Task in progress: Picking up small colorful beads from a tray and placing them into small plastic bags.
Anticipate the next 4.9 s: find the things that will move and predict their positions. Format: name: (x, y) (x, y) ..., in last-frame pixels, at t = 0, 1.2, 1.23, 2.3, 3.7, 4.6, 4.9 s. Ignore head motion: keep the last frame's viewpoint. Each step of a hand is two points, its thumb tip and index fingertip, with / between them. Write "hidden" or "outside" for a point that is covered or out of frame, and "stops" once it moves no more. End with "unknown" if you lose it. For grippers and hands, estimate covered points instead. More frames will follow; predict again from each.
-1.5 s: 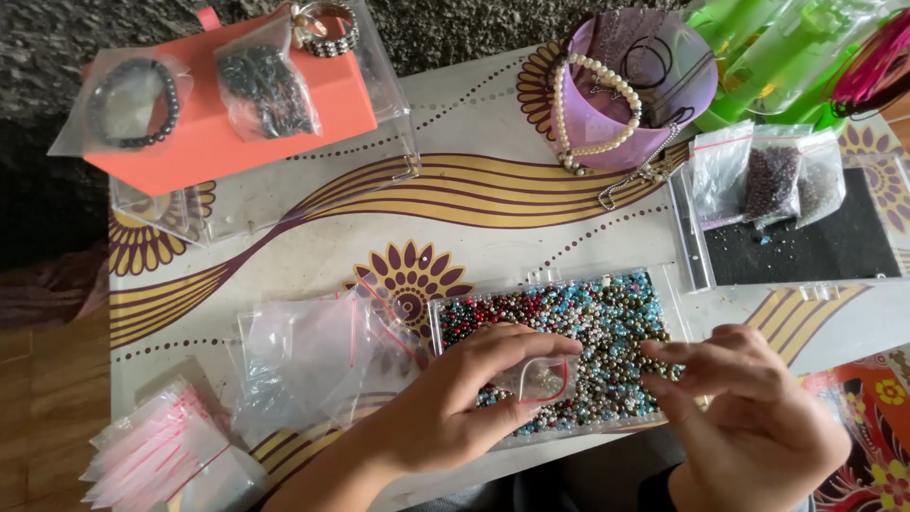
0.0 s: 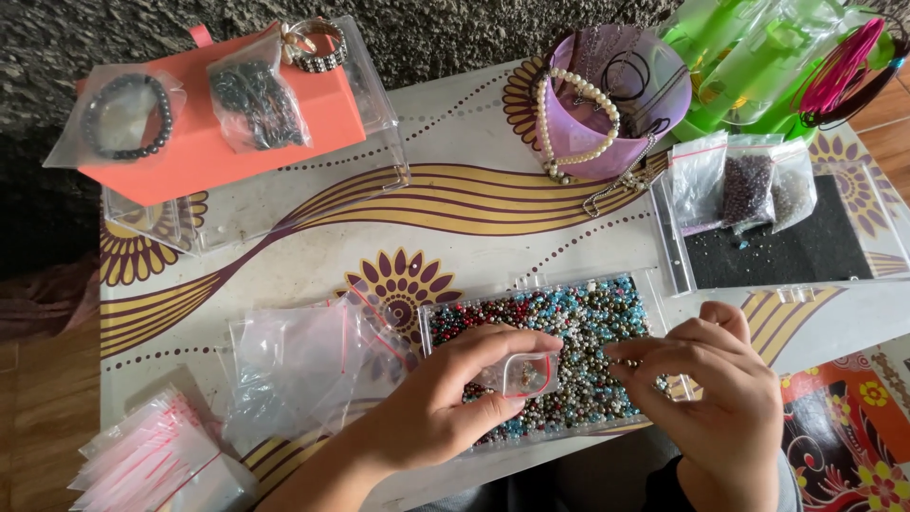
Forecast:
small dark metal tweezers: (634, 364) (690, 355) (690, 355) (693, 358) (569, 398) (686, 362) (613, 373)
left hand: (518, 404)/(551, 348) (510, 400)/(550, 342) (509, 399)/(550, 343) (506, 401)/(550, 344) (529, 413)/(560, 357) (509, 394)/(543, 335) (504, 389)/(542, 334)
right hand: (621, 372)/(637, 383) (663, 369)/(661, 345) (662, 369)/(661, 346) (663, 369)/(667, 349) (570, 406)/(596, 427) (663, 381)/(676, 364) (601, 384)/(604, 372)

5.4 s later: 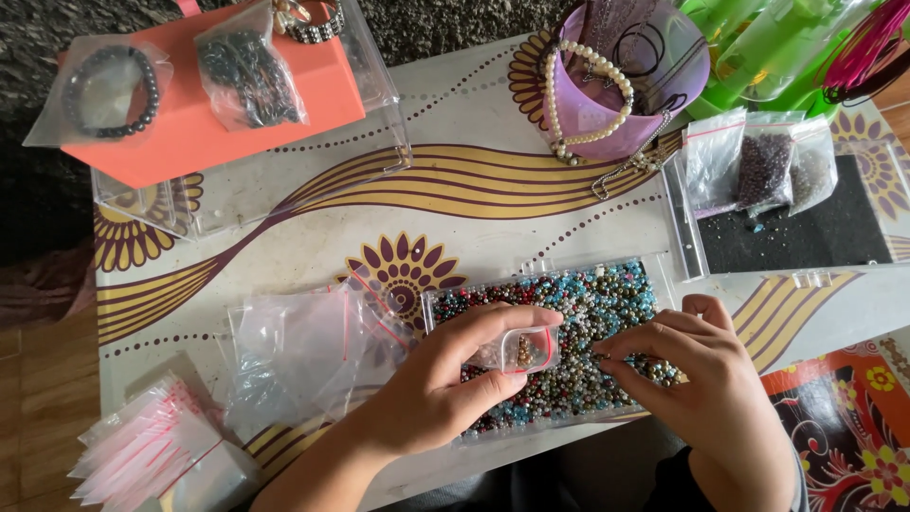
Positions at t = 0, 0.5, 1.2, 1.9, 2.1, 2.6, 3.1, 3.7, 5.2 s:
small clear zip bag with bronze beads: (523, 350) (526, 351) (533, 364) (532, 362) (538, 375) (523, 351) stops
small dark metal tweezers: (617, 358) (617, 361) (643, 372) (624, 382) (628, 399) (624, 377) (632, 373) (619, 378) (600, 390)
left hand: (512, 381)/(551, 323) (513, 385)/(551, 325) (527, 396)/(560, 337) (524, 391)/(557, 334) (540, 404)/(568, 348) (510, 387)/(555, 329) (518, 392)/(556, 334) (523, 391)/(558, 333) (515, 389)/(552, 329)
right hand: (606, 368)/(611, 360) (605, 372)/(607, 363) (629, 383)/(655, 404) (618, 395)/(633, 407) (613, 404)/(649, 430) (613, 394)/(611, 380) (635, 393)/(645, 394) (620, 398)/(616, 377) (606, 405)/(597, 392)

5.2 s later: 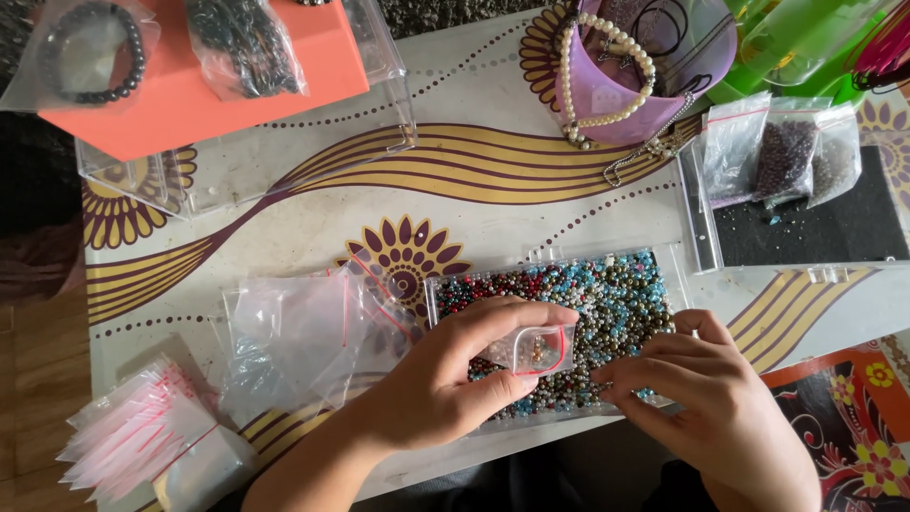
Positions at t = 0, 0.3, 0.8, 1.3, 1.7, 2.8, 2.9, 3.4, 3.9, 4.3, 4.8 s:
small dark metal tweezers: (609, 385) (632, 389) (616, 381) (628, 390) (615, 365) (640, 366) (636, 365) (627, 370) (623, 373) (630, 373) (640, 380)
right hand: (614, 401)/(606, 388) (636, 403)/(642, 407) (616, 404)/(611, 384) (616, 395)/(642, 414) (614, 378)/(625, 384) (644, 384)/(654, 385) (636, 382)/(647, 384) (626, 386)/(626, 373) (621, 392)/(617, 371) (631, 389)/(638, 388) (643, 399)/(661, 404)

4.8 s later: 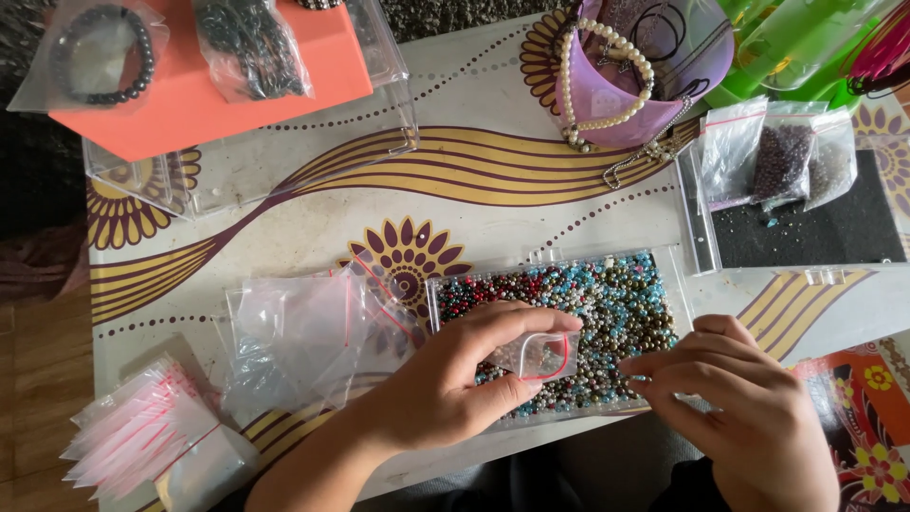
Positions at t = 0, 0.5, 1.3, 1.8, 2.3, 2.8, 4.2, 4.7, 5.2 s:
small clear zip bag with bronze beads: (542, 356) (543, 358) (542, 357) (542, 356) (541, 355) (548, 367) (498, 307) stops
small dark metal tweezers: (638, 378) (631, 371) (621, 373) (619, 373) (626, 377) (601, 376) (570, 343) (620, 363) (600, 352)
left hand: (529, 387)/(567, 326) (530, 388)/(567, 328) (529, 387)/(566, 327) (527, 388)/(567, 328) (527, 388)/(567, 328) (543, 404)/(582, 336) (497, 327)/(537, 282) stops
right hand: (641, 397)/(659, 401) (633, 385)/(641, 384) (624, 392)/(617, 374) (619, 393)/(614, 373) (632, 396)/(629, 385) (606, 395)/(637, 409) (582, 365)/(573, 357) (617, 378)/(617, 360) (588, 363)/(582, 342)

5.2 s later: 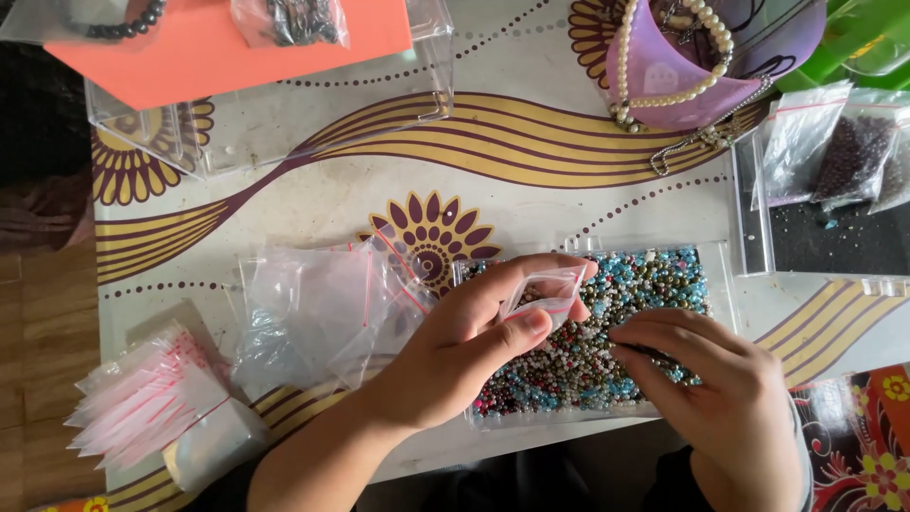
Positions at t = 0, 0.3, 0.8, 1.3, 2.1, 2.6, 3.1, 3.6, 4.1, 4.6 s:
small clear zip bag with bronze beads: (542, 296) (540, 296) (542, 298) (556, 327) (540, 337) (549, 334) (557, 345) (554, 345) (552, 340) (570, 363)
small dark metal tweezers: (640, 350) (618, 355) (606, 357) (664, 372) (620, 358) (609, 363) (636, 375) (653, 378) (620, 363) (627, 387)
left hand: (544, 321)/(583, 269) (541, 321)/(580, 269) (544, 325)/(582, 269) (566, 372)/(596, 296) (552, 367)/(579, 333) (559, 366)/(592, 317) (559, 377)/(591, 327) (551, 379)/(593, 329) (549, 375)/(592, 331) (565, 399)/(608, 347)
right hand: (624, 360)/(621, 338) (626, 381)/(622, 363) (605, 374)/(609, 350) (673, 384)/(708, 379) (613, 373)/(622, 357) (601, 378)/(607, 360) (651, 384)/(669, 386) (644, 395)/(676, 375) (620, 380)/(618, 357) (643, 397)/(687, 410)

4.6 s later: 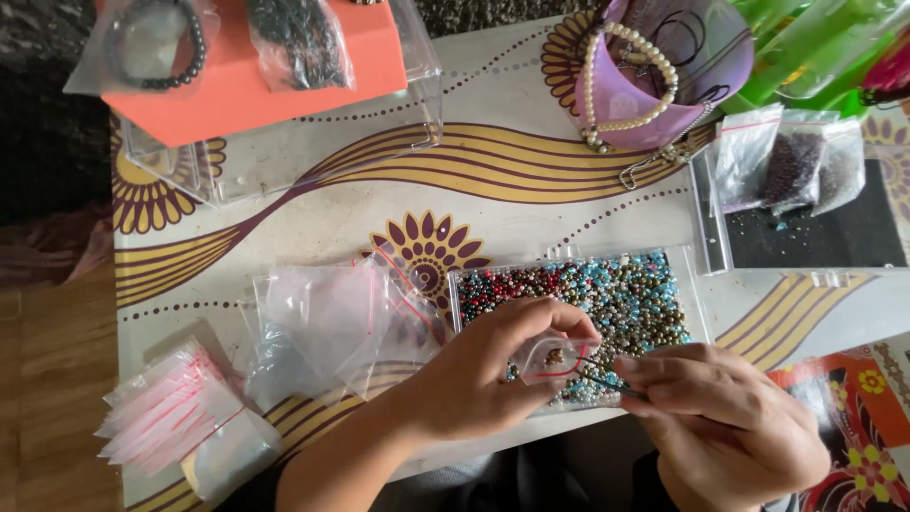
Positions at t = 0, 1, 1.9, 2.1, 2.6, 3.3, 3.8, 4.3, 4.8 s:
small clear zip bag with bronze beads: (553, 357) (513, 272) (450, 241) (453, 235) (525, 260) (546, 256) (559, 265) (565, 271) (575, 281)
small dark metal tweezers: (606, 378) (642, 225) (715, 298) (711, 293) (704, 274) (631, 312) (623, 311) (651, 310) (721, 301)
left hand: (549, 389)/(587, 341) (504, 287)/(530, 220) (441, 261)/(453, 183) (449, 256)/(457, 185) (518, 279)/(540, 203) (537, 287)/(562, 231) (551, 293)/(577, 239) (559, 298)/(591, 248) (578, 305)/(609, 261)
right hand: (621, 388)/(659, 397) (622, 257)/(619, 228) (684, 320)/(694, 300) (680, 310)/(689, 291) (683, 289)/(697, 267) (628, 323)/(630, 308) (620, 324)/(612, 306) (644, 323)/(653, 306) (729, 328)/(766, 313)

